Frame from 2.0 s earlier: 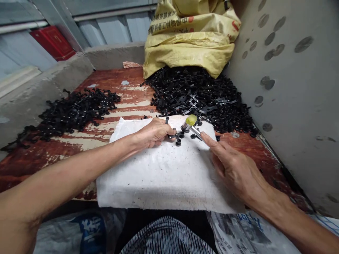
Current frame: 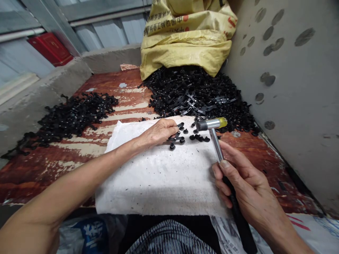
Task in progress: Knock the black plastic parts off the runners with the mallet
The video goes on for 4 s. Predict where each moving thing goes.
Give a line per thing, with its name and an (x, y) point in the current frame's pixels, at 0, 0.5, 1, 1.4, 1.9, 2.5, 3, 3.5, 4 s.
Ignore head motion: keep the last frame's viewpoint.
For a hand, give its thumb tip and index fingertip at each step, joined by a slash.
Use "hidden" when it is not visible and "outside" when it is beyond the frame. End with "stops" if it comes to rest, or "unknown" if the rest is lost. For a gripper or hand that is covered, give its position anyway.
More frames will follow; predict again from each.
mallet with black grip and yellow tip: (226, 178) (226, 178) (224, 156) (216, 144) (212, 141) (214, 151) (211, 166) (225, 180) (226, 177)
black cross-shaped plastic runner: (175, 137) (175, 137) (175, 136) (174, 136) (174, 136) (180, 154) (179, 153) (177, 141) (178, 141)
left hand: (179, 130)/(174, 135) (178, 131)/(173, 135) (175, 131)/(172, 134) (175, 131)/(171, 134) (175, 132)/(171, 135) (186, 145)/(177, 151) (178, 145)/(169, 158) (180, 135)/(178, 141) (182, 136)/(180, 140)
right hand: (219, 158)/(214, 140) (219, 157)/(214, 140) (217, 151)/(207, 130) (213, 140)/(198, 119) (214, 139)/(197, 117) (189, 138)/(194, 139) (192, 148)/(199, 157) (209, 156)/(214, 160) (210, 154)/(214, 160)

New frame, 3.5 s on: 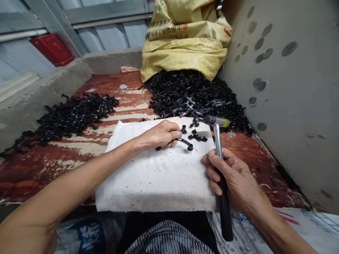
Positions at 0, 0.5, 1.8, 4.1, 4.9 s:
mallet with black grip and yellow tip: (221, 175) (221, 175) (219, 175) (241, 161) (242, 170)
left hand: (180, 135)/(178, 140) (181, 135)/(180, 140) (181, 134)/(178, 140) (99, 90)/(99, 91) (185, 111)/(184, 111)
right hand: (207, 153)/(211, 157) (208, 152)/(211, 157) (209, 151)/(209, 156) (229, 142)/(231, 143) (237, 140)/(233, 141)

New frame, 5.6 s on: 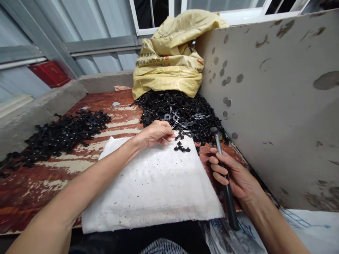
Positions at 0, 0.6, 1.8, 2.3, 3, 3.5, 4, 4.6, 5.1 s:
mallet with black grip and yellow tip: (224, 176) (224, 175) (169, 178) (167, 176) stops
left hand: (174, 132)/(172, 132) (188, 160)/(189, 153) (176, 116)/(178, 112) (181, 126)/(182, 116) (177, 109)/(180, 106) (172, 103)/(175, 100) (171, 103)/(174, 100) (172, 114)/(176, 112) (185, 113)/(185, 107)
right hand: (214, 154)/(215, 151) (213, 153)/(213, 151) (164, 182)/(155, 163) (172, 161)/(162, 159) (191, 124)/(194, 118) (178, 108)/(179, 103) (170, 127)/(169, 122) (202, 125)/(206, 119) (205, 124)/(209, 118)

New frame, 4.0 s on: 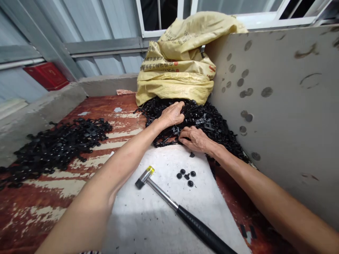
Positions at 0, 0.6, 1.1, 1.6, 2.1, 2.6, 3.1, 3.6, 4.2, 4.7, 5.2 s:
left hand: (180, 114)/(184, 110) (181, 127)/(186, 124) (198, 128)/(197, 121) (201, 128)/(216, 114) (196, 106)/(202, 103) (190, 125)/(184, 125) (209, 118)/(213, 113) (201, 103)/(203, 102) (210, 120)/(215, 118) (217, 129)/(222, 126) (203, 112)/(208, 113)
right hand: (179, 142)/(178, 135) (215, 140)/(219, 133) (218, 139)/(223, 133) (218, 139)/(222, 132) unknown

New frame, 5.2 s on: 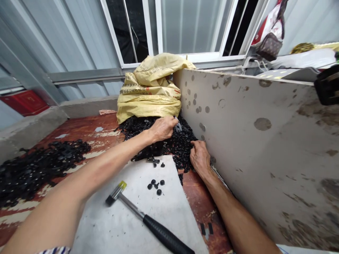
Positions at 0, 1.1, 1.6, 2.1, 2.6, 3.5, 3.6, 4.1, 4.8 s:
left hand: (169, 127)/(174, 127) (164, 153)/(166, 154) (172, 163)/(173, 161) (181, 168)/(180, 157) (180, 153)/(186, 146) (181, 158)/(180, 153) (181, 152)/(182, 150) (165, 164)/(171, 167) (164, 164)/(169, 167)

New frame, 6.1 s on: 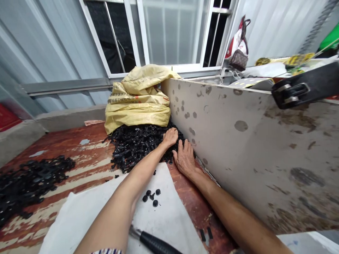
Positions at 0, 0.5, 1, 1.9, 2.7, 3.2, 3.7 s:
handful of small black plastic parts: hidden (176, 141) (177, 138) (145, 179) (140, 213) stops
right hand: (173, 148)/(177, 140) (176, 132)/(179, 129) unknown

